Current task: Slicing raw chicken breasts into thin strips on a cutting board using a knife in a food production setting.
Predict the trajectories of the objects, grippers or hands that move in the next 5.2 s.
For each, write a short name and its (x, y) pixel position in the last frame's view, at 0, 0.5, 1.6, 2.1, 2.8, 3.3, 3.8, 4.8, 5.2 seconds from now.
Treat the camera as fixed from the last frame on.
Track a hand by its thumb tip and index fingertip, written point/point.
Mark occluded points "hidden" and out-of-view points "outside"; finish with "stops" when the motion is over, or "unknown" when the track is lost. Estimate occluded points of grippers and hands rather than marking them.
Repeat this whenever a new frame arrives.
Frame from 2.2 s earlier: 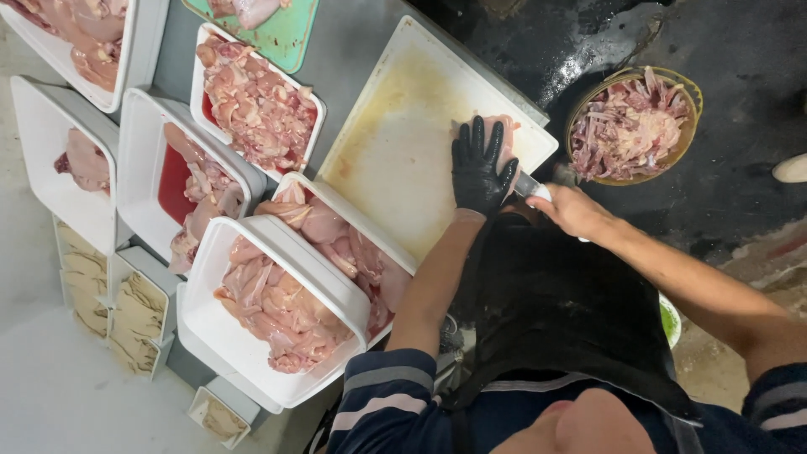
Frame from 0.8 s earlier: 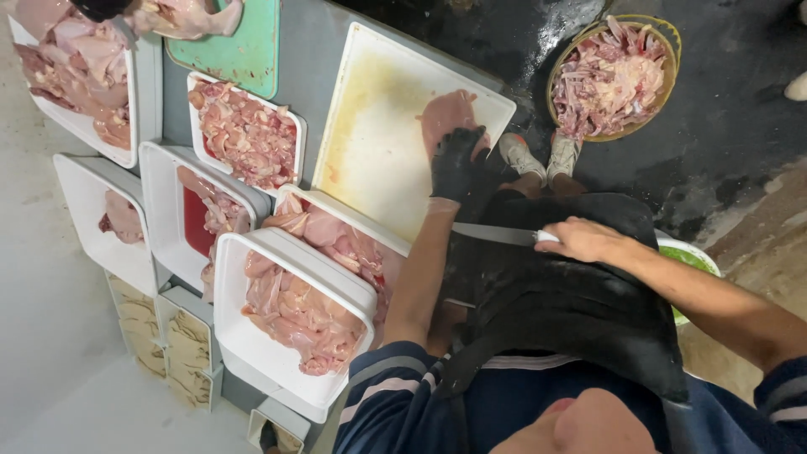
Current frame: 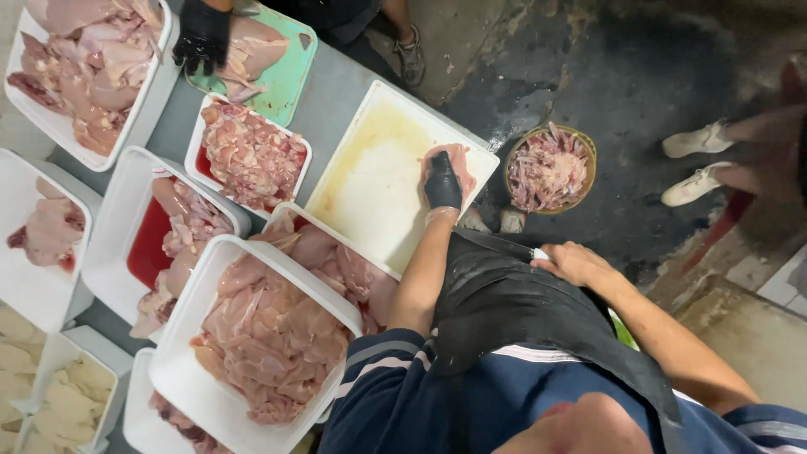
white-handled knife: (520, 250) (482, 214) (487, 253) (518, 257) (500, 235) (483, 249) (507, 230) (489, 248) (503, 248)
flat raw chicken fillet: (449, 174) (449, 174) (449, 174) (459, 183) (380, 261) (297, 336) hidden hidden hidden
thin raw chicken slice: hidden (412, 164) (347, 198) hidden hidden hidden hidden hidden hidden
plump raw chicken breast: hidden hidden hidden hidden hidden hidden hidden (365, 218) (403, 194)
left hand: (451, 168)/(443, 151) (422, 165)/(400, 157) (350, 189)/(344, 193) (456, 162)/(444, 141) (376, 249)/(362, 248) (312, 321)/(282, 329) (388, 260)/(365, 255) (365, 217)/(346, 214) (397, 203)/(392, 206)
right hand: (533, 259)/(544, 262) (503, 235)/(517, 237) (501, 269)/(520, 262) (534, 268)/(552, 261) (526, 242)/(540, 230) (500, 261)/(505, 234) (530, 247)/(539, 228) (512, 265)/(527, 246) (522, 268)/(539, 252)

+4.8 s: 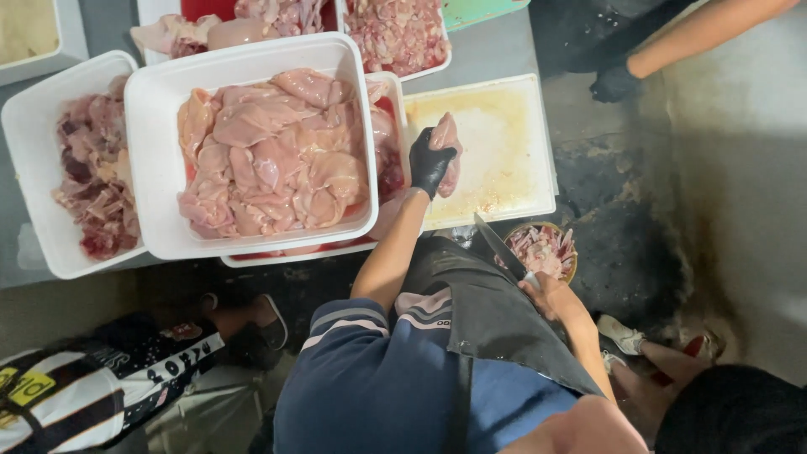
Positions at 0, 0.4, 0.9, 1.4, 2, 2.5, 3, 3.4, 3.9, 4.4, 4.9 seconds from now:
white-handled knife: (509, 259) (520, 267) (531, 264) (526, 248) (533, 248) (540, 244) (539, 241) (541, 246) (516, 207) (512, 230) (511, 227)
plump raw chicken breast: (445, 153) (475, 167) (485, 167) (486, 167) (474, 179) (481, 188) stops
narrow chicken tender strip: hidden hidden hidden hidden hidden hidden hidden hidden hidden (476, 174) (463, 161)
left hand: (457, 151)/(444, 134) (471, 168)/(464, 167) (486, 154)/(481, 142) (473, 187)/(488, 172) (489, 179)/(483, 178) (463, 220)/(468, 195) (467, 207)/(463, 192) (485, 175)/(466, 157) (495, 176)/(488, 165) (491, 174)/(492, 166) (476, 150)/(475, 144)
right hand: (519, 282)/(533, 282) (526, 290)/(537, 292) (538, 292)/(545, 297) (536, 278)/(541, 287) (541, 275)/(544, 277) (549, 272)/(554, 274) (549, 270)/(552, 270) (550, 273)/(551, 274) (519, 222)/(516, 236) (521, 244)/(522, 254) (519, 240)/(521, 250)

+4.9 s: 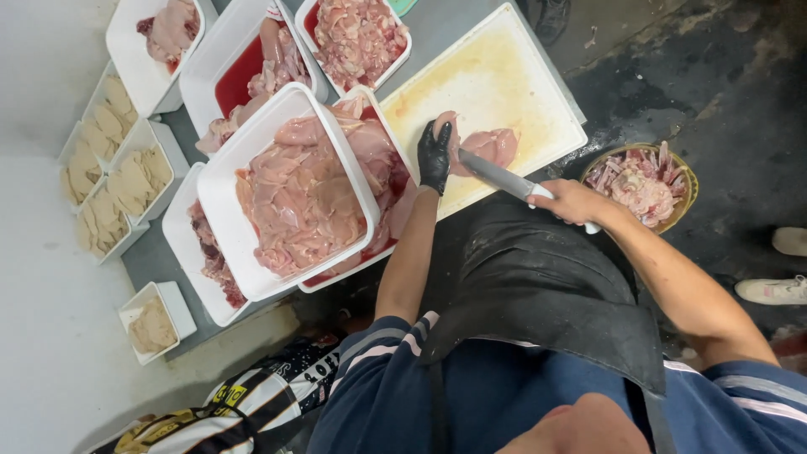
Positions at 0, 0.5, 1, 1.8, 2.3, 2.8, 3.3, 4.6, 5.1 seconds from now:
white-handled knife: (517, 185) (523, 222) (573, 172) (574, 176) (573, 176) (573, 175) (574, 174) (568, 177) (579, 178)
plump raw chicken breast: (487, 151) (487, 151) (497, 157) (494, 171) (496, 173) (495, 174) (497, 173) (492, 169) (499, 171)
narrow chicken tender strip: (449, 136) (411, 122) (429, 122) stops
left hand: (449, 122)/(449, 116) (404, 108)/(400, 106) (498, 131)/(487, 135) (504, 152)/(513, 145) (507, 149)/(514, 142) (506, 144)/(512, 138) (511, 144)/(515, 139) (496, 142)/(500, 129) (494, 135)/(502, 135)
right hand: (529, 196)/(539, 205) (545, 228)/(550, 237) (584, 196)/(592, 213) (582, 202)/(591, 214) (579, 202)/(590, 214) (580, 201)/(589, 211) (581, 201)/(590, 208) (573, 195)/(582, 207) (583, 197)/(591, 208)

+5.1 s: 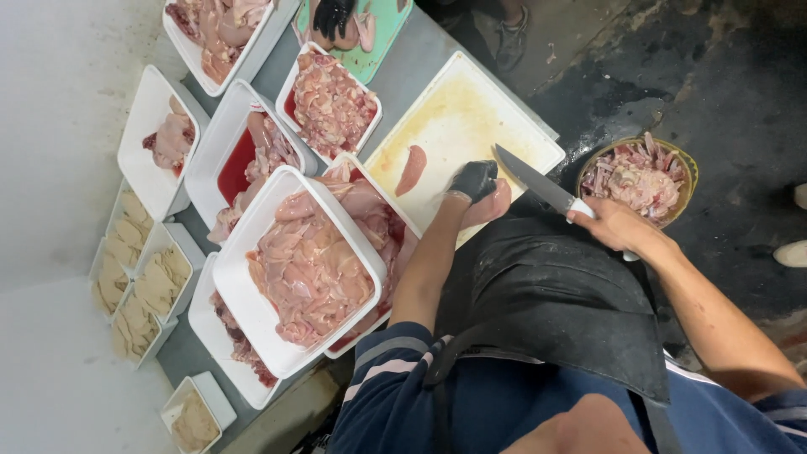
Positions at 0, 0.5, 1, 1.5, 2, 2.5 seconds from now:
white-handled knife: (559, 197) (553, 218) (525, 206) (565, 218) (561, 212) (543, 215)
left hand: (473, 170)/(481, 168) (490, 182)/(491, 180) (485, 177)/(484, 173) (475, 192)/(478, 183) (473, 189)/(484, 178) (484, 183)/(485, 177)
right hand: (566, 215)/(579, 223) (568, 231)/(579, 243) (534, 220)/(544, 230) (575, 231)/(578, 237) (572, 226)/(576, 231) (555, 231)/(564, 240)

